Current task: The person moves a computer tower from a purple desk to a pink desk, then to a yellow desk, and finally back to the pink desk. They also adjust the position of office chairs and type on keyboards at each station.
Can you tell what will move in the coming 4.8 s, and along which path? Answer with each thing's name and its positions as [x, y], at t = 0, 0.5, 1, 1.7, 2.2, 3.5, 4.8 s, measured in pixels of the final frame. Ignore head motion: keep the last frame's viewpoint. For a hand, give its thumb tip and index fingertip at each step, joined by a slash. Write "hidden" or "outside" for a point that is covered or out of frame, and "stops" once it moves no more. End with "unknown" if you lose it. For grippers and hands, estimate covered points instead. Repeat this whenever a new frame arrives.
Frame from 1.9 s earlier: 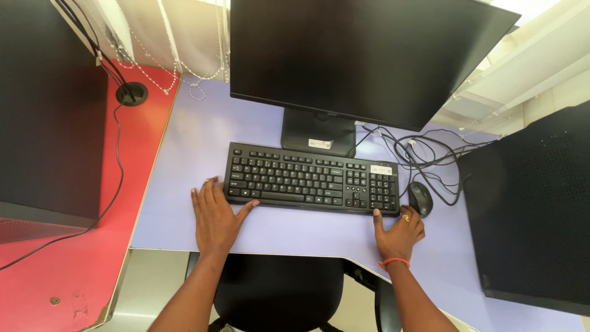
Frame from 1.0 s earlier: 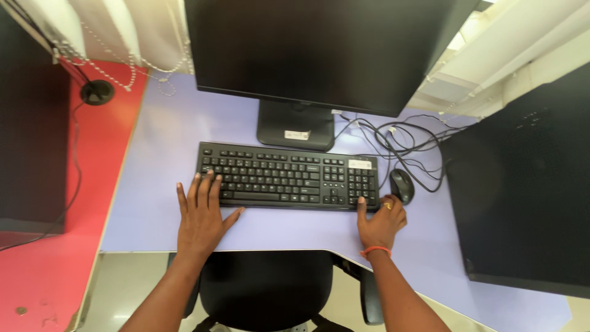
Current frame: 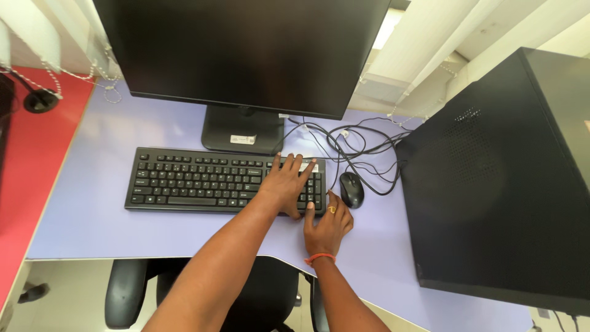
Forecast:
black keyboard: [226, 181] [223, 187] [226, 192] [226, 194] [217, 198] stops
thin black cable: [336, 175] [331, 173] [340, 161] [334, 207] [330, 199] stops
left hand: [293, 219]/[311, 159] [285, 232]/[311, 168] [285, 234]/[311, 169] [293, 230]/[307, 168] [173, 220]/[113, 181] [157, 207]/[111, 179] [156, 208]/[111, 179]
right hand: [310, 205]/[329, 192] [326, 190]/[325, 187] [376, 148]/[361, 147] [360, 202]/[352, 198] [308, 231]/[327, 213] [299, 214]/[320, 205] [298, 216]/[325, 203]

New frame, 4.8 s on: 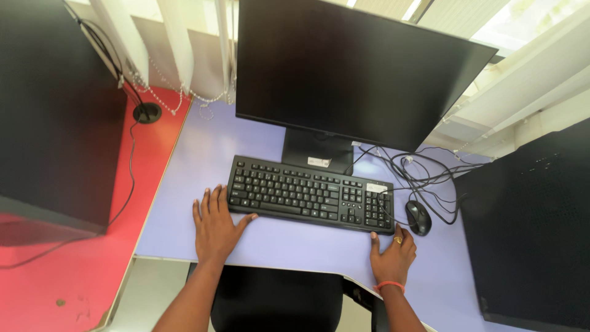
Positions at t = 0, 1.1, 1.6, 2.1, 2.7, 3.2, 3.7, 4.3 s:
black computer tower: [53, 124] [53, 124] [53, 124] [53, 124] [110, 88] [134, 94] [127, 98] [106, 97]
left hand: [256, 216]/[221, 186] outside/[77, 321] outside outside outside outside outside outside
right hand: [373, 235]/[399, 225] [332, 328]/[361, 299] outside/[282, 310] outside/[62, 271] outside outside outside outside

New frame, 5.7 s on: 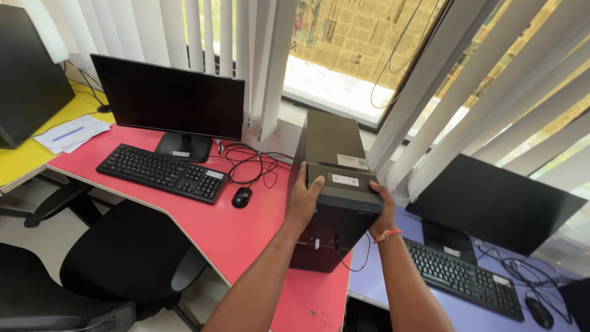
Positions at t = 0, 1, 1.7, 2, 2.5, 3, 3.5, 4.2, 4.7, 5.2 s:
black computer tower: [334, 194] [333, 193] [332, 197] [333, 197] [332, 194] [328, 197] [326, 189] [345, 192] [342, 176] [341, 170]
left hand: [321, 178]/[303, 162] [319, 179]/[304, 164] [319, 178]/[306, 163] [318, 178]/[305, 164] [316, 177]/[305, 164] [303, 179]/[302, 168] [300, 169]/[309, 173] [298, 163]/[300, 163] [311, 176]/[314, 172] [309, 177]/[313, 173]
right hand: [375, 184]/[365, 170] [372, 187]/[360, 171] [373, 190]/[363, 177] [372, 190]/[361, 179] [371, 190]/[361, 176] [376, 213]/[359, 205] [373, 222]/[361, 208] [375, 168]/[378, 162] [352, 136]/[359, 127] [355, 134]/[360, 135]

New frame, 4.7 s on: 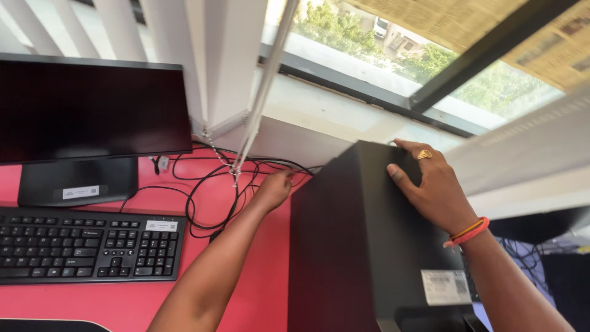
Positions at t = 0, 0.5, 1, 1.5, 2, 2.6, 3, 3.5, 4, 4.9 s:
black computer tower: [373, 244] [366, 223] [361, 211] [367, 211] [367, 218] [370, 227] [370, 224] [357, 206] [363, 220] [397, 252]
left hand: [290, 182]/[293, 174] [288, 182]/[293, 173] [300, 173]/[302, 166] [329, 169]/[336, 164] [340, 200]/[356, 200] [355, 213]/[360, 212] [357, 214]/[367, 206] [360, 186]/[369, 181] [344, 173]/[352, 184] [299, 198]/[301, 193]
right hand: [391, 168]/[398, 142] [393, 158]/[393, 149] [402, 161]/[405, 151] [422, 190]/[420, 177] [423, 220]/[421, 203] [421, 232]/[427, 206] [425, 227]/[425, 205] [389, 180]/[390, 166] [426, 226]/[424, 186] outside

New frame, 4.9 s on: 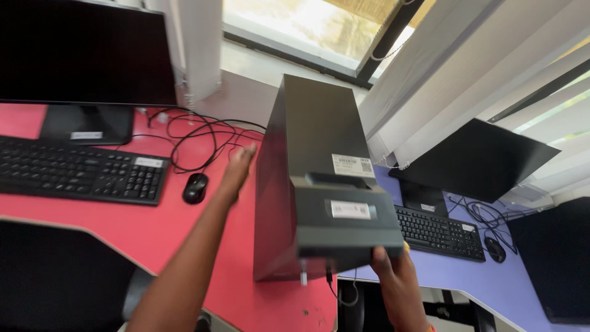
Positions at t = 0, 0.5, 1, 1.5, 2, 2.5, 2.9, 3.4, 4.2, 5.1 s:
black computer tower: [324, 184] [319, 203] [312, 195] [304, 189] [302, 188] [305, 180] [313, 174] stops
black office chair: [60, 277] [60, 277] [60, 277] [60, 277] [60, 277] [60, 277] [60, 277] [34, 299] [26, 322] outside
left hand: [252, 148]/[258, 152] [325, 253]/[276, 195] [312, 241]/[278, 179] [296, 228]/[287, 180] [297, 227]/[281, 175] [278, 236]/[259, 197] [3, 265]/[12, 240] outside outside outside
right hand: [378, 248]/[378, 238] [378, 244]/[358, 222] [366, 237]/[353, 217] [363, 241]/[352, 210] [357, 239]/[349, 212] [356, 237]/[351, 208] [172, 307]/[232, 284] outside outside outside

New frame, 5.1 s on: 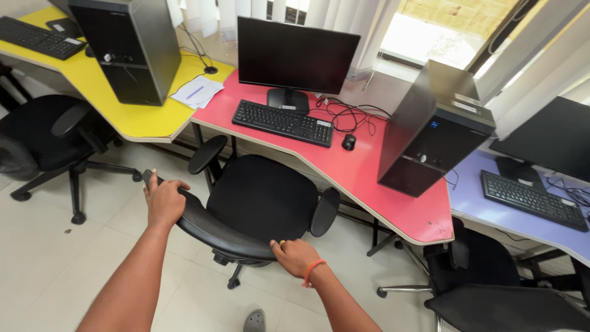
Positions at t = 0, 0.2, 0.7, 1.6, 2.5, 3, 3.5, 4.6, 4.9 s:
black office chair: [251, 210] [250, 212] [247, 213] [246, 196] [246, 191] [256, 194] stops
left hand: [176, 194]/[188, 188] [177, 195]/[188, 187] [193, 194]/[186, 195] [208, 170]/[196, 175] [213, 173]/[200, 178] [228, 141]/[224, 136] [261, 105]/[256, 96] [287, 104]/[277, 82] [286, 102]/[279, 82]
right hand: [274, 241]/[285, 259] [280, 236]/[289, 251] [291, 231]/[287, 240] [295, 201]/[289, 205] [286, 198]/[280, 197] [287, 171]/[291, 173] [309, 136]/[325, 131] stops

